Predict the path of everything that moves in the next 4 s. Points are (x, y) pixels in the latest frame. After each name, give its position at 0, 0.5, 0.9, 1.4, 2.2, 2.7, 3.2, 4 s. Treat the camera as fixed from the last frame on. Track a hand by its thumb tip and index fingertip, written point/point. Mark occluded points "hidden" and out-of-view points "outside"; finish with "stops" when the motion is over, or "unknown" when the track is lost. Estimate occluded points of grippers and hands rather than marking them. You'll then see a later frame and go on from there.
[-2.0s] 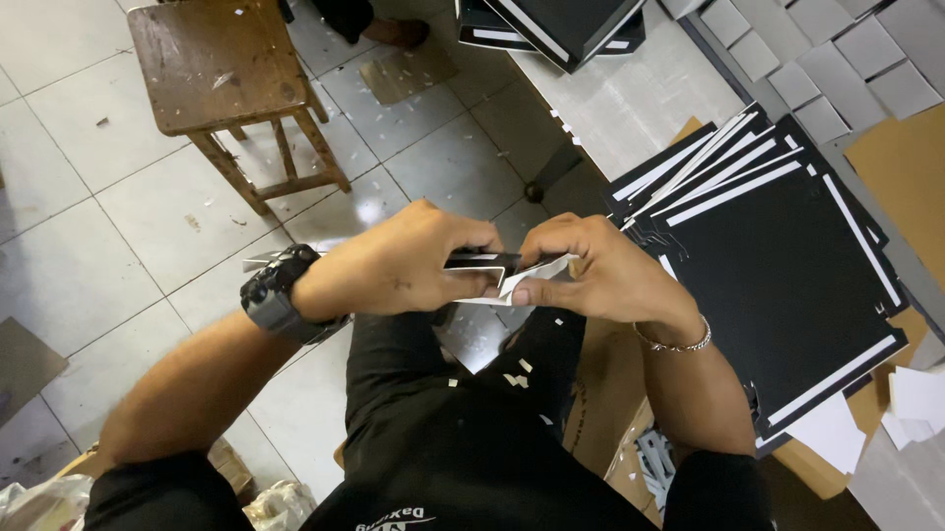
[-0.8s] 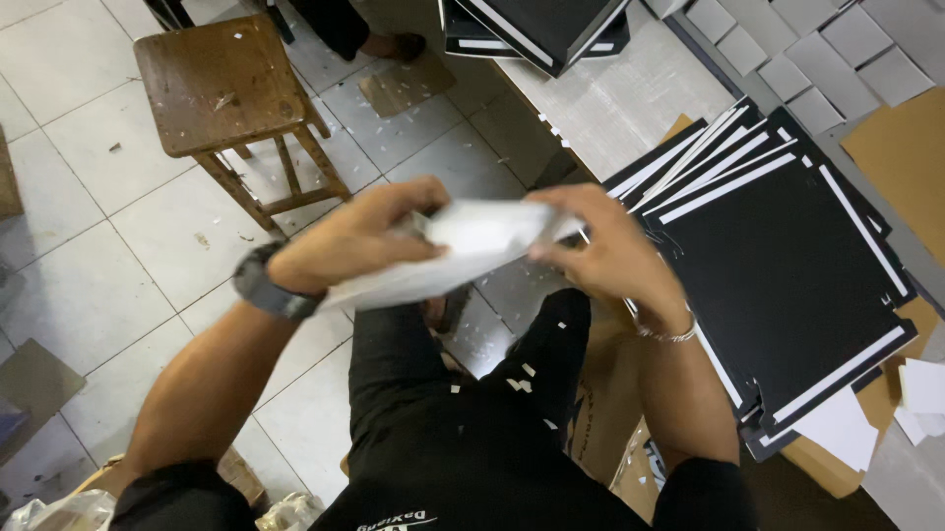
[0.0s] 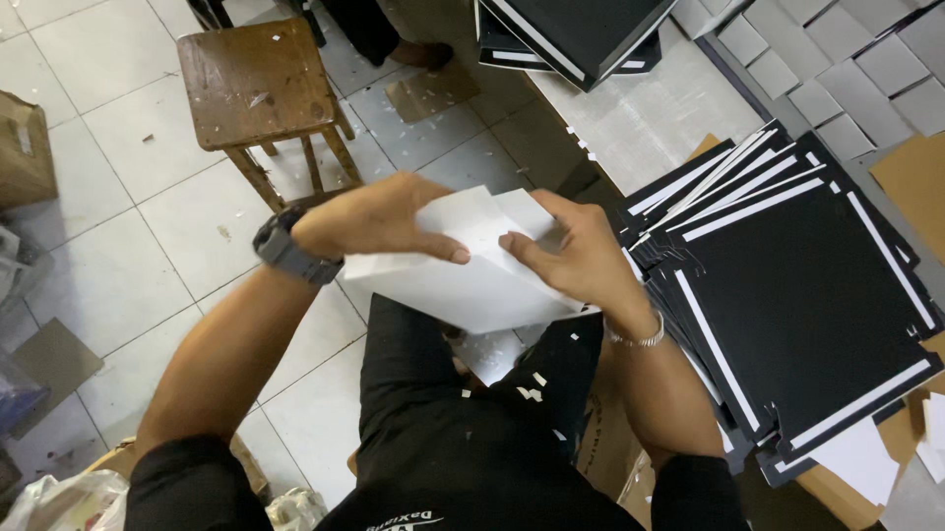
black and white cardboard box blank: (472, 268) (472, 283) (471, 283) (488, 255) (477, 281) (478, 285) (467, 286) (416, 231)
left hand: (475, 263)/(473, 225) (489, 251)/(475, 242) (493, 257)/(479, 248) (460, 252)/(472, 232) (444, 305)/(438, 285) (447, 313)/(441, 296) (446, 306)/(443, 292) (304, 210)/(299, 206)
right hand: (501, 241)/(504, 217) (506, 239)/(500, 241) (498, 235)/(497, 240) (531, 248)/(569, 195) (471, 278)/(489, 269) (469, 289)/(488, 282) (458, 289)/(477, 281) (568, 225)/(625, 149)

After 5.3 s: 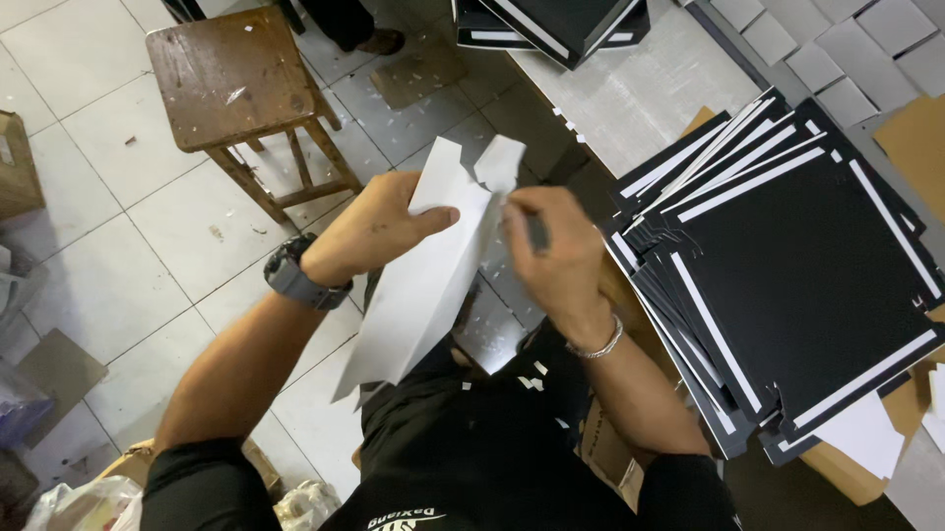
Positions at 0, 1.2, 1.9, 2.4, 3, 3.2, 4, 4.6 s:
black and white cardboard box blank: (428, 273) (465, 269) (481, 283) (479, 282) (471, 280) (463, 286) (456, 251) (477, 271)
left hand: (451, 215)/(442, 216) (452, 251)/(464, 238) (479, 304)/(474, 302) (472, 310)/(472, 307) (473, 301)/(464, 303) (473, 299)/(470, 300) (411, 273)/(403, 266) (275, 300)/(371, 207)
right hand: (505, 208)/(509, 201) (497, 270)/(498, 242) (494, 322)/(497, 312) (500, 326)/(506, 316) (493, 324)/(509, 305) (480, 316)/(497, 301) (571, 213)/(568, 181) (559, 195)/(556, 191)

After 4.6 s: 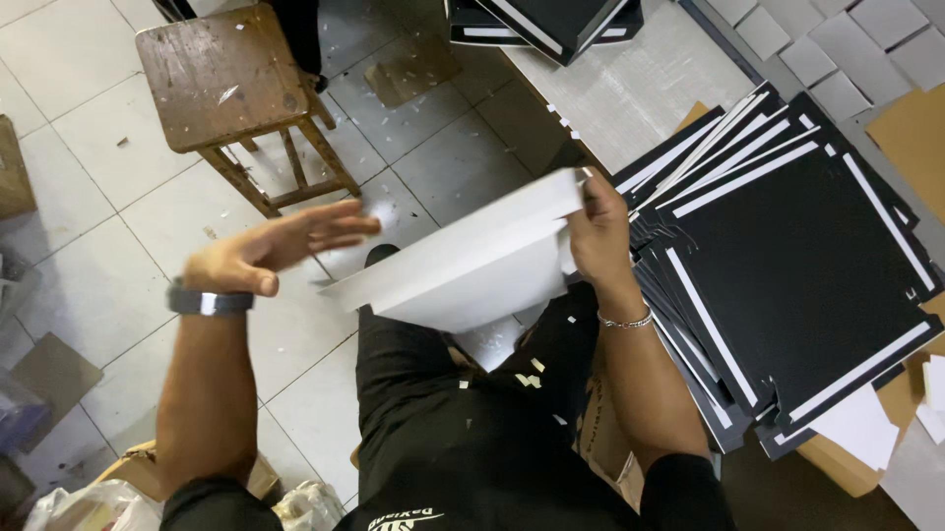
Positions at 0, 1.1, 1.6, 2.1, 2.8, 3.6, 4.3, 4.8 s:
black and white cardboard box blank: (472, 265) (450, 292) (454, 271) (456, 276) (466, 284) (464, 297) stops
left hand: (268, 296)/(365, 201) (456, 269)/(435, 257) (436, 252)/(420, 243) (423, 274)/(434, 259) (448, 305)/(450, 297) (447, 333)/(443, 321) (445, 332)/(439, 319) (461, 323)/(453, 309)
right hand: (554, 188)/(551, 184) (472, 256)/(469, 256) (535, 222)/(534, 224) (465, 241)/(456, 218) (479, 272)/(470, 276) (467, 314)/(471, 306) (461, 312)/(464, 302) (468, 304)/(470, 299)

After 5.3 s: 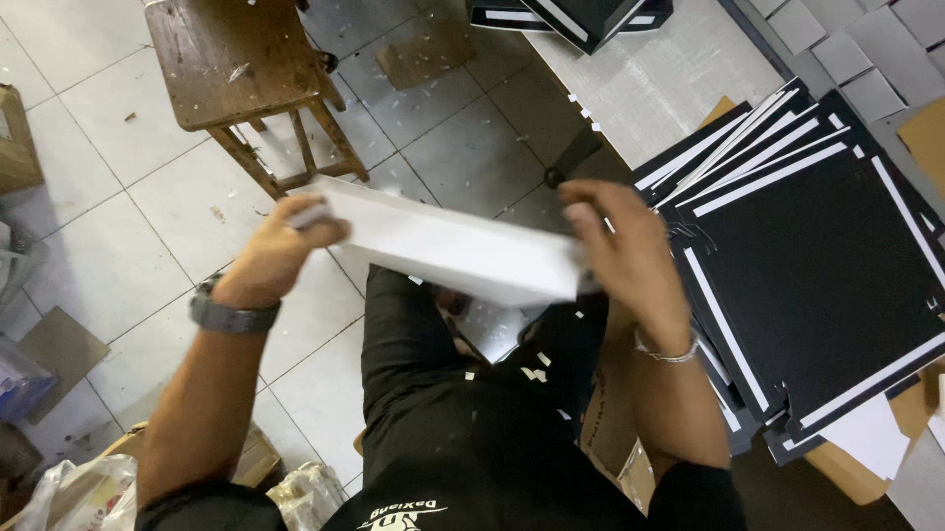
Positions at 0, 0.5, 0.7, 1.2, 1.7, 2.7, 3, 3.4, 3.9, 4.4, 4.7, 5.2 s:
black and white cardboard box blank: (450, 248) (446, 232) (434, 254) (474, 292) (480, 300) (492, 280) (482, 289) (482, 291) (480, 281) (493, 254) (486, 277) (493, 260)
left hand: (340, 234)/(333, 207) (366, 229)/(355, 195) (397, 216)/(402, 188) (480, 221)/(497, 195) (481, 225)/(511, 197) (490, 251)/(491, 218) (482, 243)/(497, 225) (495, 252)/(515, 235) (486, 239)/(503, 222) (510, 235)/(520, 217) (473, 206)/(507, 220) (498, 248)/(502, 222)
right hand: (571, 209)/(563, 189) (573, 186)/(603, 153) (575, 171)/(585, 151) (500, 191)/(502, 187) (512, 188)/(516, 198) (535, 244)/(520, 212) (546, 226)/(529, 220) (552, 234)/(535, 237) (546, 245)/(525, 237) (524, 225)/(533, 223) (514, 229)/(524, 219) (530, 251)/(515, 231)

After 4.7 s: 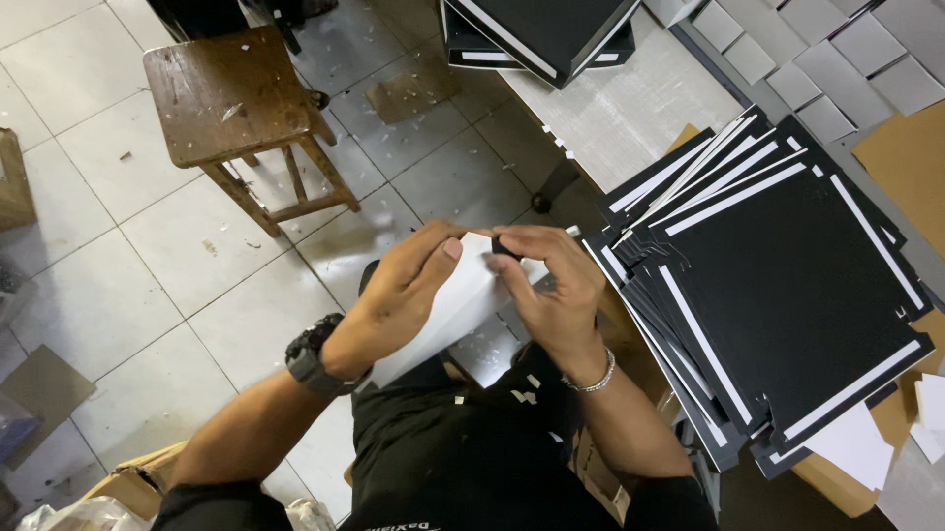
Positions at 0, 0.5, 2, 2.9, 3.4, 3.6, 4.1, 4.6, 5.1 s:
black and white cardboard box blank: (465, 298) (472, 282) (474, 279) (427, 250) (464, 265) (453, 299) (465, 325) (462, 335) (456, 331)
left hand: (451, 231)/(484, 244) (476, 270)/(480, 246) (488, 288)/(498, 274) (292, 165)/(282, 173) (379, 251)/(381, 187) (473, 256)/(480, 216) (482, 250)/(490, 226) (479, 260)/(490, 239) (471, 253)/(490, 226)
right hand: (490, 252)/(499, 242) (506, 272)/(493, 254) (502, 285)/(504, 259) (514, 269)/(548, 209) (523, 229)/(517, 223) (501, 239)/(500, 230) (494, 226)/(487, 222) (490, 233)/(488, 236) (483, 229)/(479, 227)

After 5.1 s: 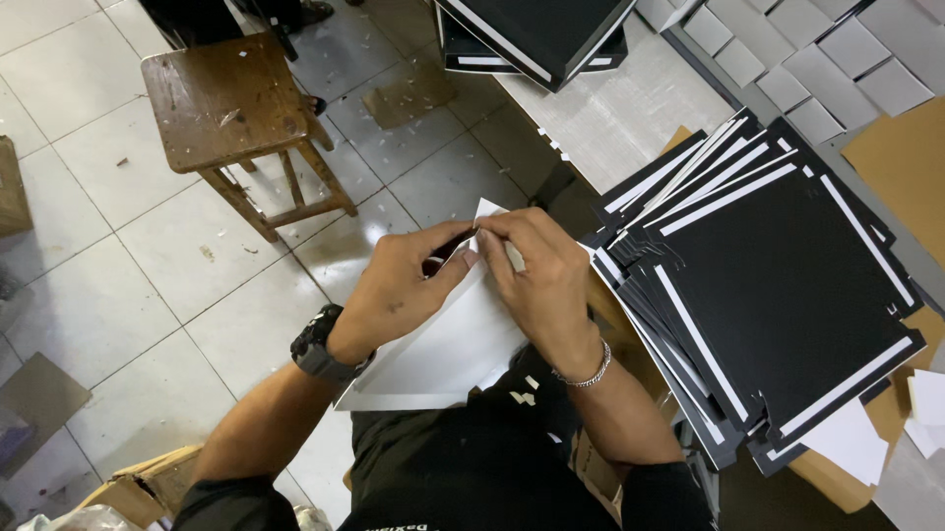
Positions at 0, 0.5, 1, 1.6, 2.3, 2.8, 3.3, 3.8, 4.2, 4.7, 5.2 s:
black and white cardboard box blank: (455, 327) (464, 319) (453, 289) (466, 313) (483, 312) (486, 309) (480, 306) (472, 299) (467, 297) (471, 300) (474, 297)
left hand: (470, 251)/(488, 224) (476, 245)/(489, 226) (432, 224)/(445, 189) (447, 238)/(458, 214) (468, 270)/(465, 250) (463, 277)/(469, 253) (463, 289)/(475, 272) (474, 270)/(455, 246) (475, 276)/(462, 251) (481, 280)/(474, 256) (484, 282)/(478, 261)
right hand: (482, 227)/(477, 225) (494, 223)/(498, 225) (515, 277)/(521, 282) (486, 236)/(496, 228) (488, 239)/(499, 238) (485, 250)/(488, 247) (484, 257)/(484, 254) (486, 258)/(467, 236) (491, 257)/(473, 244) (485, 272)/(479, 246) (488, 275)/(483, 250)

